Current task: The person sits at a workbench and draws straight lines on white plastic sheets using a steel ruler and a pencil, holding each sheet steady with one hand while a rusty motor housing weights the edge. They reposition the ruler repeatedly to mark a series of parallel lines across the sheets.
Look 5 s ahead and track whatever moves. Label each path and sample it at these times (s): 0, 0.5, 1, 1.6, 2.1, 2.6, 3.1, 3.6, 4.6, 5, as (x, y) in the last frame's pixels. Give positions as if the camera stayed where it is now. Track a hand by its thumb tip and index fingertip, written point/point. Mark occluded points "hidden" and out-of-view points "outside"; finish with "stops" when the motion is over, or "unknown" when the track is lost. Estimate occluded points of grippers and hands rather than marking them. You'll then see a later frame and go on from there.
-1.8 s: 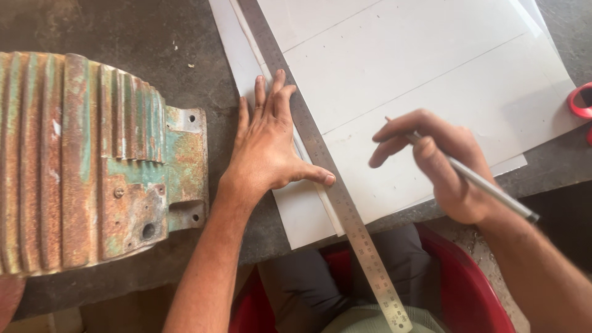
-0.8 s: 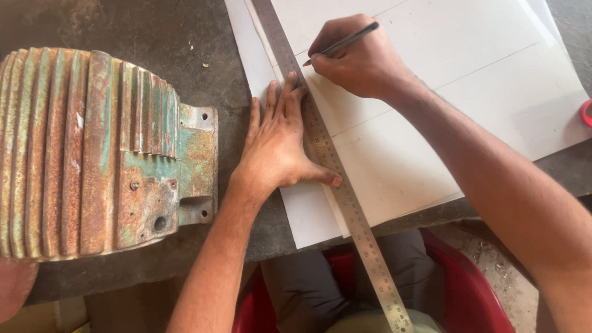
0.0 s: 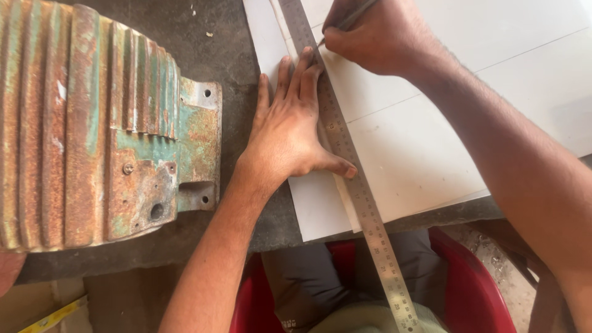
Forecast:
gray pencil: (351, 19) (341, 20) (384, 14) (449, 218) (449, 216) (428, 224) stops
right hand: (312, 29)/(317, 23) (320, 29)/(327, 23) (345, 20)/(341, 21) (401, 217)/(407, 191) (400, 211)/(406, 188) (386, 238)/(398, 209) stops

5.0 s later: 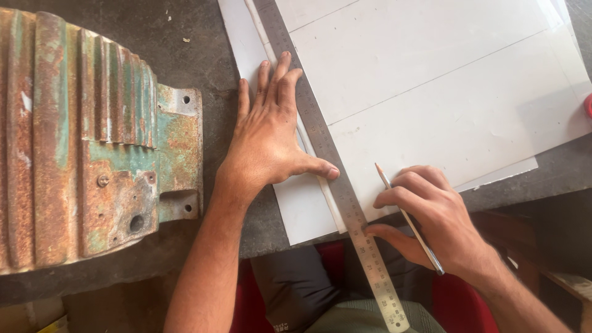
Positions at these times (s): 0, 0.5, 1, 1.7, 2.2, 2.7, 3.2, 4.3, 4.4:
gray pencil: (409, 218) (411, 217) (414, 215) (412, 214) (411, 213) (409, 214) (419, 206) (429, 224) (428, 225)
right hand: (369, 238)/(380, 207) (371, 237)/(383, 206) (374, 235)/(384, 203) (373, 234)/(382, 203) (372, 233)/(381, 203) (369, 234)/(380, 204) (379, 215)/(377, 191) (401, 248)/(388, 219) (400, 248)/(388, 219)

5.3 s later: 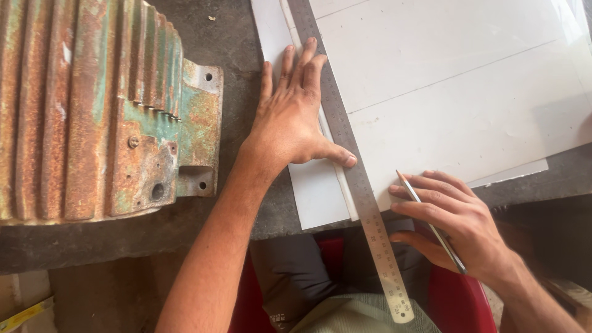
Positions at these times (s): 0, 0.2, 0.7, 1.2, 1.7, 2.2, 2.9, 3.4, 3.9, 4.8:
gray pencil: (430, 221) (432, 220) (430, 219) (430, 218) (429, 218) (428, 217) (404, 49) (362, 21) (358, 11) (344, 4)
right hand: (395, 241)/(394, 210) (395, 239)/(395, 209) (394, 238)/(394, 209) (393, 237)/(394, 207) (392, 237)/(393, 206) (392, 237)/(394, 205) (365, 44)/(363, 31) (321, 15)/(321, 11) (315, 16)/(318, 14) (315, 11)/(317, 5)

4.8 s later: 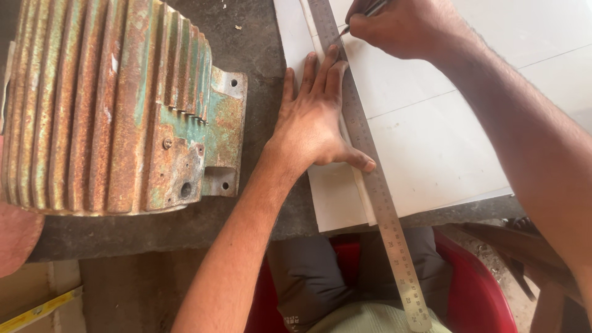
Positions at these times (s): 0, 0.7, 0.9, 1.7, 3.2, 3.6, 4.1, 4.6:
gray pencil: (368, 11) (363, 5) (363, 2) (373, 20) (454, 217) (458, 216) (471, 254) (466, 206)
left hand: (370, 179)/(334, 61) (372, 178)/(337, 58) (373, 179)/(337, 57) (372, 178)/(336, 60) (369, 177)/(341, 57) (371, 174)/(340, 53) stops
right hand: (339, 19)/(341, 13) (335, 11)/(339, 3) (334, 8)/outside (345, 35)/(348, 26) (419, 219)/(410, 207) (415, 214)/(406, 205) (427, 243)/(420, 226) (422, 205)/(415, 200)

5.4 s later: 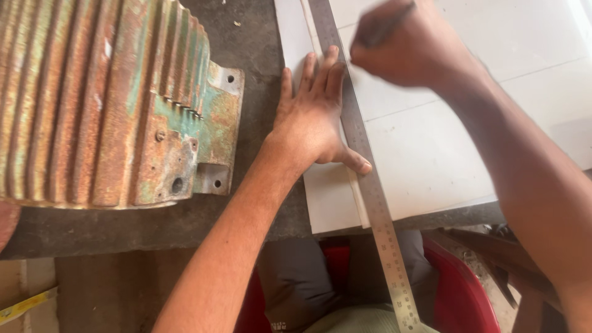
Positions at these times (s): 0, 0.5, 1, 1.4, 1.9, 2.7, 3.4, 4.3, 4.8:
steel ruler: (359, 148) (359, 148) (373, 144) (405, 137) (409, 140) (397, 142) (491, 121) (357, 134) (350, 138)
gray pencil: (384, 30) (563, 209) (496, 176) (497, 176) (449, 243) (426, 258) hidden (406, 252) (402, 258)
left hand: (365, 181)/(336, 58) (361, 175)/(336, 55) (353, 172)/(328, 53) (376, 166)/(351, 45) (374, 166)/(353, 48) (364, 166)/(343, 60) unknown
right hand: (353, 48)/(357, 47) (477, 200)/(466, 194) (472, 164)/(468, 147) (471, 162)/(468, 146) (414, 238)/(423, 208) (393, 270)/(404, 232) (395, 232)/(394, 213) (366, 270)/(388, 218) (369, 270)/(380, 228)

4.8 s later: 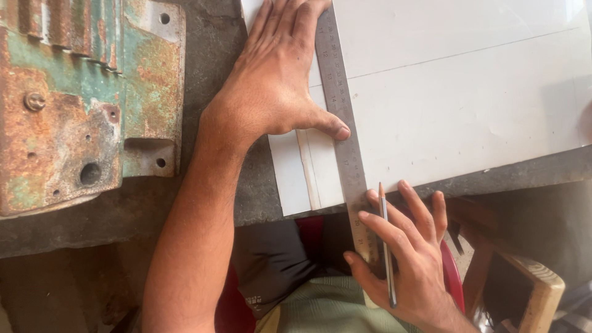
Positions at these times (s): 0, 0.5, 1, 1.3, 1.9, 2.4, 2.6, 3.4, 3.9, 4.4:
steel ruler: (339, 113) (339, 114) (337, 113) (338, 113) (331, 101) (332, 101) (332, 100) (332, 102) stops
gray pencil: (387, 244) (385, 246) (382, 246) (382, 246) (373, 231) (375, 231) (374, 230) (376, 235) (377, 242) (378, 242)
right hand: (350, 256)/(365, 214) (349, 257)/(362, 215) (347, 256)/(360, 215) (348, 255)/(359, 215) (342, 241)/(353, 212) (342, 243)/(354, 211) (342, 243)/(354, 210) (342, 244)/(353, 210) stops

